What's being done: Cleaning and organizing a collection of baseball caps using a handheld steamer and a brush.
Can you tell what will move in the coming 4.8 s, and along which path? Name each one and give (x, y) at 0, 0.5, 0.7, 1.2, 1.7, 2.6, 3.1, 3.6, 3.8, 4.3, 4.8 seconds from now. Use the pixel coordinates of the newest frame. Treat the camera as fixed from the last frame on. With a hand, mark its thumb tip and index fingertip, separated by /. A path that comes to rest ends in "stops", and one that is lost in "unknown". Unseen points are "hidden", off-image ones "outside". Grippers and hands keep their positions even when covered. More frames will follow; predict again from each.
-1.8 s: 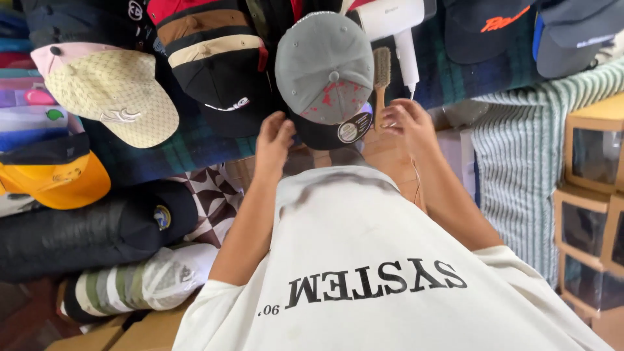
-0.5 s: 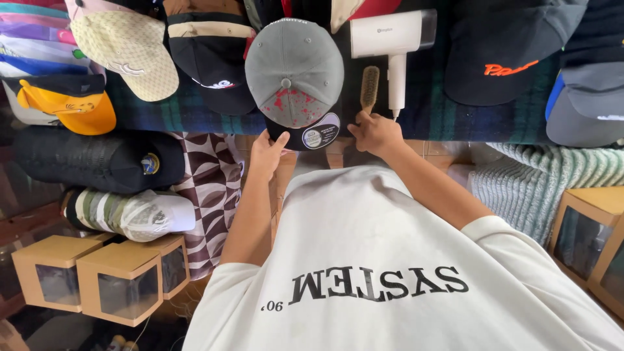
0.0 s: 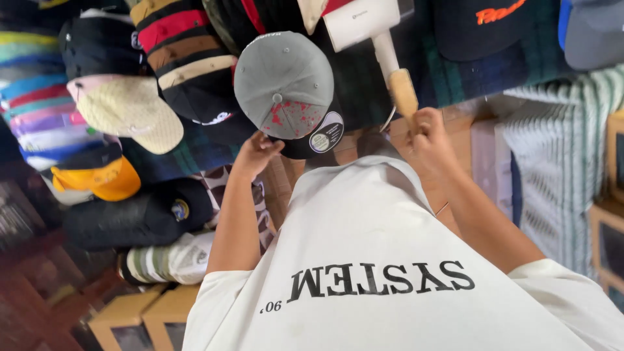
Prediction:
wooden brush: (406, 100) (341, 99) (323, 96) (340, 91) (334, 83) (313, 26) (340, 66) (340, 167) (331, 148) (308, 190) (271, 140)
grey cap with red splatter: (286, 92) (289, 90) (287, 93) (284, 91) (284, 87) (284, 86) (284, 88) (280, 102) (282, 103) (286, 106) (289, 108)
left hand: (283, 142)/(274, 133) (258, 64)/(256, 41) (257, 65)/(256, 42) (254, 64)/(254, 41) (251, 61)/(247, 40) (228, 61)/(234, 45) (244, 61)/(237, 41) (258, 69)/(258, 56) (260, 71)/(259, 57) unknown
right hand: (419, 136)/(418, 113) (348, 136)/(365, 111) (336, 129)/(333, 107) (344, 111)/(351, 92) (347, 118)/(352, 92) (338, 53)/(331, 33) (349, 94)/(354, 72) (346, 192)/(352, 170) (336, 176)/(342, 155) (327, 219)/(318, 198) (300, 156)/(276, 143)

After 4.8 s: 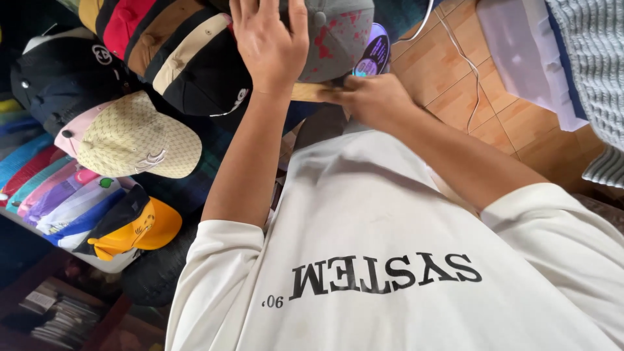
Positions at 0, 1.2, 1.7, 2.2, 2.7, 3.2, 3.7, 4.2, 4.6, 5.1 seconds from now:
wooden brush: (314, 93) (379, 28) (432, 74) outside (263, 43) (206, 12) outside (234, 40) (223, 17) (236, 31)
grey cap with red splatter: (333, 31) (328, 15) (319, 11) (318, 8) outside (307, 4) (308, 6) (296, 20) (291, 30) (295, 22)
left hand: outside outside outside (274, 8)/outside (299, 61)/(262, 61) (261, 50)/(211, 19) (234, 26)/(218, 18) (239, 76)/(231, 56) (235, 46)/(214, 25) (253, 71)/(230, 52)
right hand: (351, 98)/(321, 94) (380, 64)/(389, 31) (428, 104)/(439, 74) outside (337, 60)/(307, 42) (328, 40)/outside (333, 36)/outside (330, 24)/outside outside outside

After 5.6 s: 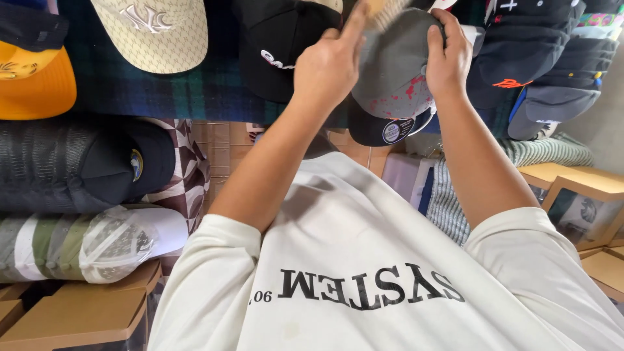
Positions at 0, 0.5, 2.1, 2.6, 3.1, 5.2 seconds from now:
wooden brush: (380, 12) (365, 22) (347, 105) (363, 140) (348, 144) (432, 107)
left hand: (358, 44)/(358, 13) (345, 64)/(343, 32) (347, 125)/(331, 106) (366, 163)/(354, 155) (351, 165)/(344, 161) (414, 124)/(418, 113)

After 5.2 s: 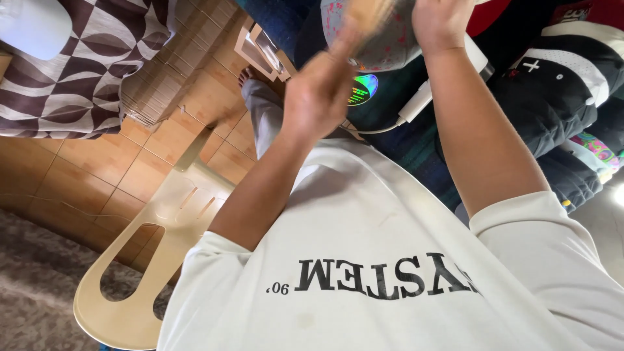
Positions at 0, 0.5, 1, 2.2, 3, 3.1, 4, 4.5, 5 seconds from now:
wooden brush: (363, 20) hidden hidden (330, 113) (444, 121) (448, 119) (407, 108) stops
white handheld steamer: (419, 99) (419, 99) (419, 99) (419, 99) (419, 99) (419, 99) (426, 114) (430, 123) (450, 95)
grey cap with red splatter: hidden hidden (373, 30) (374, 28) (374, 28) (374, 28) (386, 37) (401, 31) (374, 24)
left hand: (346, 68)/(348, 30) outside/(320, 9) (294, 0)/outside (308, 141)/(316, 124) (416, 144)/(424, 135) (426, 140)/(431, 133) (418, 36)/outside (437, 14)/outside outside

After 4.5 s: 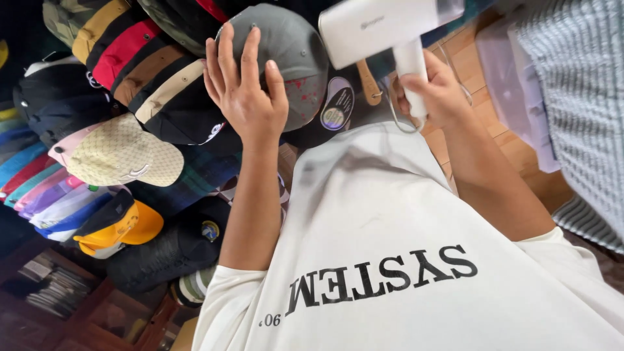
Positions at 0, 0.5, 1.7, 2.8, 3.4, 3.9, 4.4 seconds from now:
white handheld steamer: (390, 29) (360, 3) outside (378, 10) (381, 76) (374, 104) (371, 109)
grey cap with red splatter: (283, 68) (277, 75) (285, 79) (283, 68) (266, 79) (269, 81) (272, 79)
left hand: (268, 62)/(255, 33) (245, 56)/(213, 36) (255, 60)/(221, 35) (254, 49)/(224, 29) (290, 67)/(279, 36) (290, 65)/(281, 32) (290, 64)/(280, 28)
right hand: (400, 80)/(402, 64) (387, 52)/(392, 46) outside (405, 72)/(402, 58) (370, 127)/(375, 124) (359, 148)/(360, 139) (354, 153)/(354, 144)

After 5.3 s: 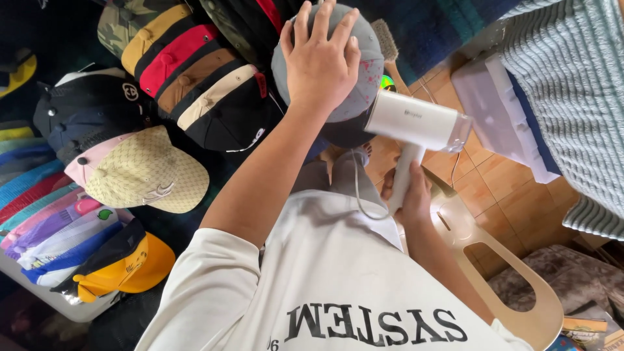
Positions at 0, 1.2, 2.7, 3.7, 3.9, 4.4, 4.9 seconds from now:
white handheld steamer: (415, 125) (337, 167) (445, 46) (330, 97) (299, 94) (267, 113) (227, 79)
grey cap with red splatter: (331, 68) (329, 70) (341, 62) (333, 36) (333, 53) (313, 76) (306, 78)
left hand: (352, 39)/(353, 10) (348, 47)/(354, 13) (305, 57)/(286, 37) (366, 120)/(350, 121) (338, 118)/(313, 112) (285, 57)/(275, 48) (223, 69)/(228, 69)
right hand: (416, 160)/(395, 159) (364, 183)/(356, 166) (459, 99)/(467, 104) (377, 66)/(362, 61) (348, 57)/(335, 29) (325, 58)/(331, 7) (325, 61)/(314, 22)

